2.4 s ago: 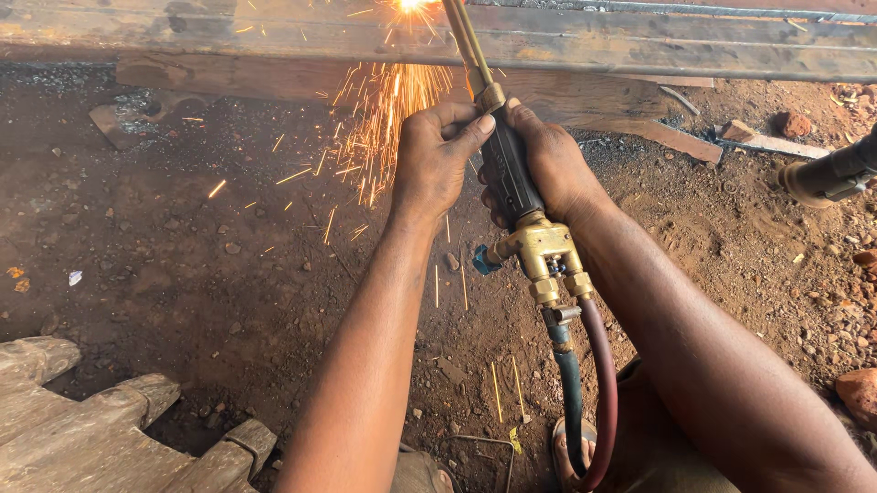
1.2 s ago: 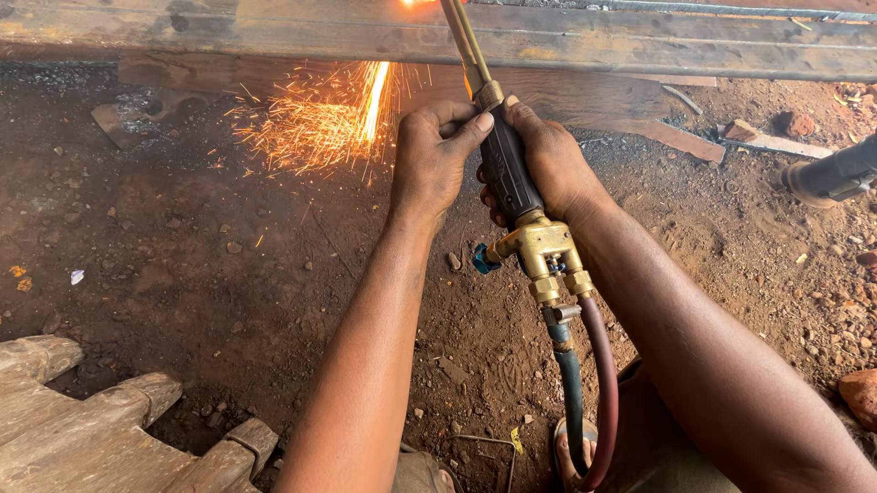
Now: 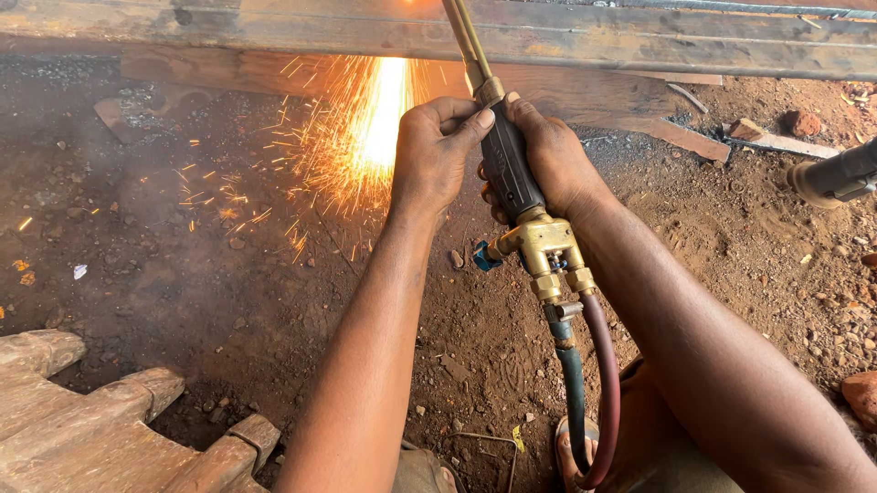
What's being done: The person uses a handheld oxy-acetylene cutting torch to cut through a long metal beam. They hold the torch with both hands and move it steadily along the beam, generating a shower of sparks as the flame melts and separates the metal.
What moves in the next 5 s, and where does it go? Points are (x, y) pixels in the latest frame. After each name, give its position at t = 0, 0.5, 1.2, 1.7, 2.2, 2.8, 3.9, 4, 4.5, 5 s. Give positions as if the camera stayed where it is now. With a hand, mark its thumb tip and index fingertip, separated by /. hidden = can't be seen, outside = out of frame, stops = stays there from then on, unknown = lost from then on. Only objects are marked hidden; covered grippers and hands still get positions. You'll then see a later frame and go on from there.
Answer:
left hand: (490, 116)/(486, 115) (490, 115)/(488, 112) (492, 114)/(487, 112) (491, 114)/(487, 111) (488, 117)/(484, 115) (485, 117)/(481, 114) (475, 112)/(472, 109) stops
right hand: (516, 95)/(495, 142) (517, 93)/(494, 145) (517, 92)/(494, 142) (516, 92)/(492, 138) (516, 94)/(490, 143) (513, 95)/(490, 145) (503, 91)/(481, 140) (501, 90)/(479, 137) stops

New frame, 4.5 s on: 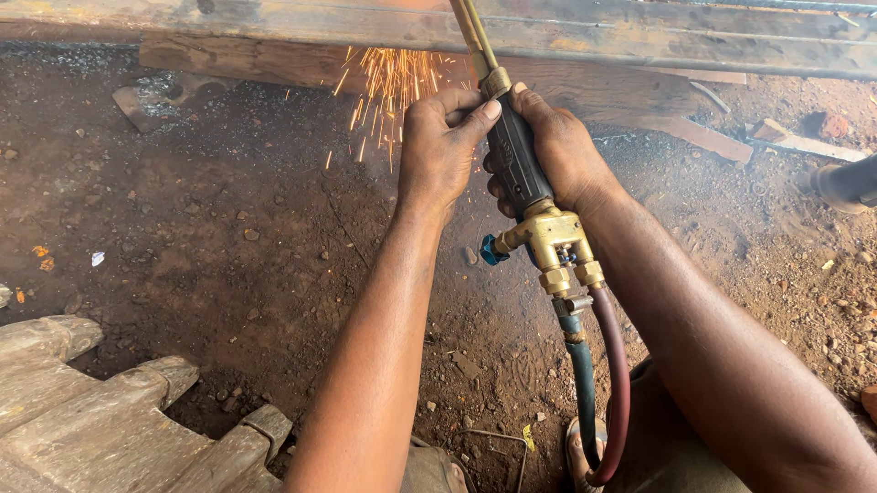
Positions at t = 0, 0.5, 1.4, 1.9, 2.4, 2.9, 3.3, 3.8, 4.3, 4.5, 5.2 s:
brass cutting torch with black handle and hoses: (517, 162) (515, 162) (521, 169) (520, 169) (517, 173) (516, 173) (513, 173) (509, 172) (506, 171) stops
left hand: (496, 108)/(491, 105) (494, 109)/(489, 104) (503, 117)/(500, 112) (500, 117)/(495, 112) (497, 120)/(493, 118) (496, 122)/(493, 118) (491, 120)/(488, 116) (486, 121)/(482, 118) (483, 120)/(479, 115) (482, 120)/(478, 114) (476, 122)/(473, 116)
right hand: (522, 82)/(498, 132) (521, 84)/(497, 132) (530, 92)/(503, 138) (525, 93)/(502, 140) (522, 99)/(500, 143) (521, 99)/(496, 146) (517, 99)/(493, 143) (512, 100)/(490, 150) (510, 98)/(489, 149) (508, 96)/(486, 148) (500, 101)/(481, 150)

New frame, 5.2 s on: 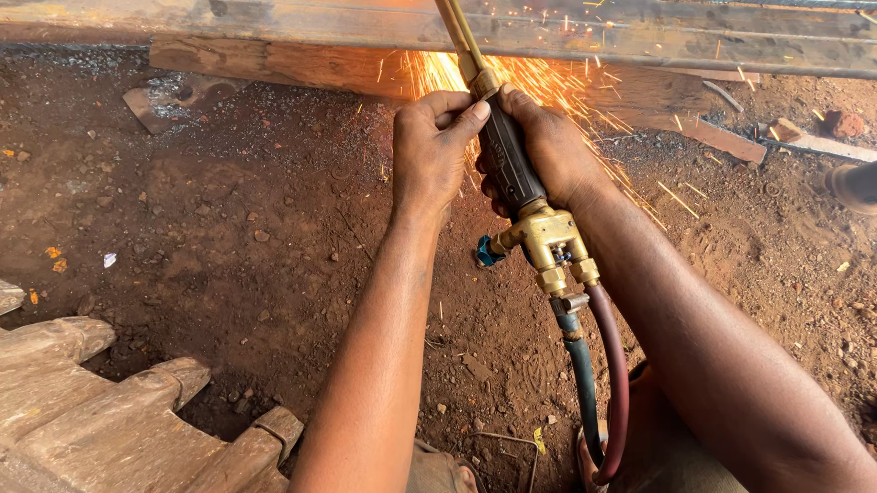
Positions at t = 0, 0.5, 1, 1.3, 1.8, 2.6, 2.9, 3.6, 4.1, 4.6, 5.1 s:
brass cutting torch with black handle and hoses: (508, 160) (510, 162) (508, 162) (508, 162) (508, 162) (505, 163) (506, 163) (517, 159) (673, 169) (605, 181) (585, 199)
left hand: (484, 109)/(481, 102) (487, 110)/(482, 102) (486, 108)/(481, 102) (484, 107)/(481, 103) (485, 108)/(482, 101) (481, 110)/(478, 101) (482, 108)/(479, 99) (489, 105)/(482, 98) (504, 109)/(483, 96) (449, 247)/(422, 241) (610, 108)/(554, 109)
right hand: (509, 86)/(489, 137) (512, 85)/(492, 136) (513, 85)/(490, 136) (512, 84)/(488, 135) (512, 85)/(488, 133) (507, 85)/(484, 130) (507, 84)/(483, 132) (524, 79)/(489, 132) (661, 140)/(632, 97) (612, 134)/(563, 111) (585, 170)/(556, 166)

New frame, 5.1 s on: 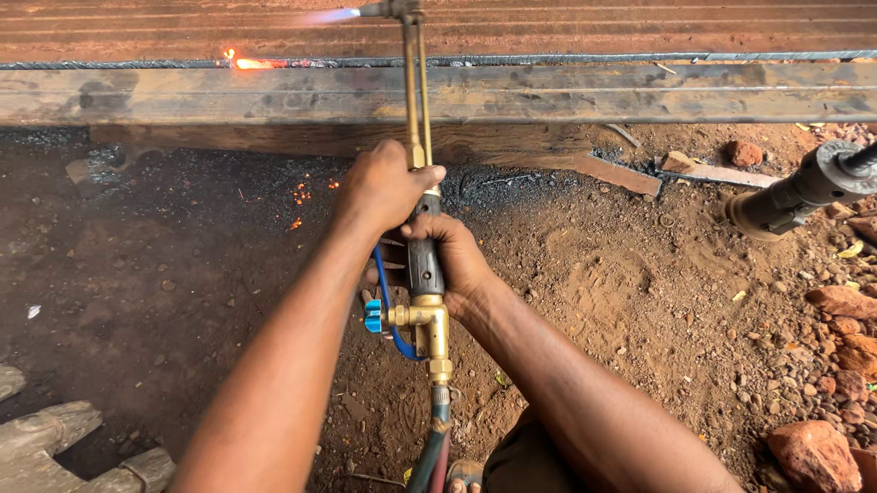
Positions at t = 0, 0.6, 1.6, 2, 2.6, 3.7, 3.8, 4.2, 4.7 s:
brass cutting torch with black handle and hoses: (425, 253) (435, 254) (494, 240) (494, 244) stops
left hand: (441, 173)/(403, 174) (452, 181)/(412, 179) (488, 190)/(494, 187) (490, 194)/(488, 188) (495, 196)/(496, 189) (494, 196)/(494, 192) (495, 196)/(494, 192) (490, 194)/(487, 188) (489, 194)/(484, 187)
right hand: (406, 231)/(390, 226) (417, 235)/(397, 234) (474, 222)/(475, 209) (477, 223)/(478, 214) (481, 227)/(482, 218) (483, 230)/(488, 220) (482, 229)/(488, 220) (478, 229)/(483, 220) (476, 228)/(479, 219)

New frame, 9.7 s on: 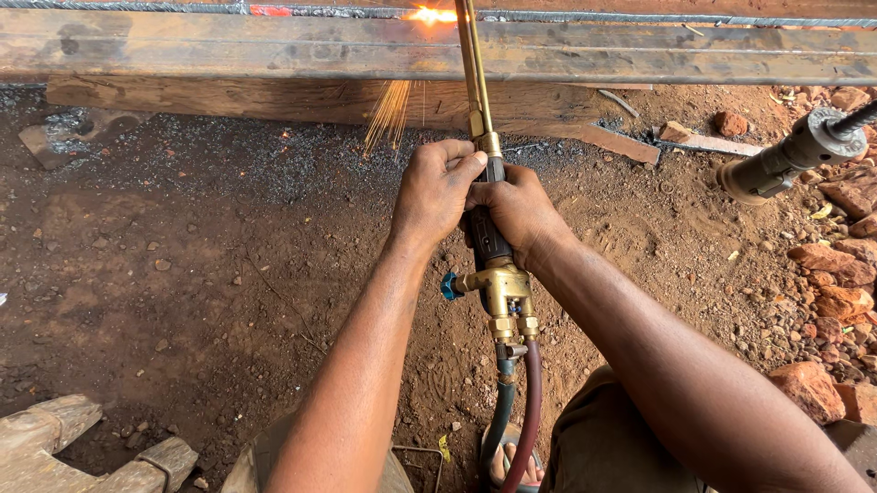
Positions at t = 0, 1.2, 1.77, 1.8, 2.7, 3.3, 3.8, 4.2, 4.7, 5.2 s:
brass cutting torch with black handle and hoses: (492, 220) (500, 220) (501, 220) (501, 220) (509, 222) stops
left hand: (483, 154)/(483, 159) (494, 154)/(496, 172) (496, 155)/(501, 155) (496, 155)/(501, 154) (503, 155)/(504, 174) stops
right hand: (468, 202)/(471, 189) (476, 197)/(480, 185) (481, 196)/(483, 184) (481, 196)/(483, 184) (488, 197)/(490, 188) (486, 198)/(488, 188) (489, 201)/(490, 188) stops

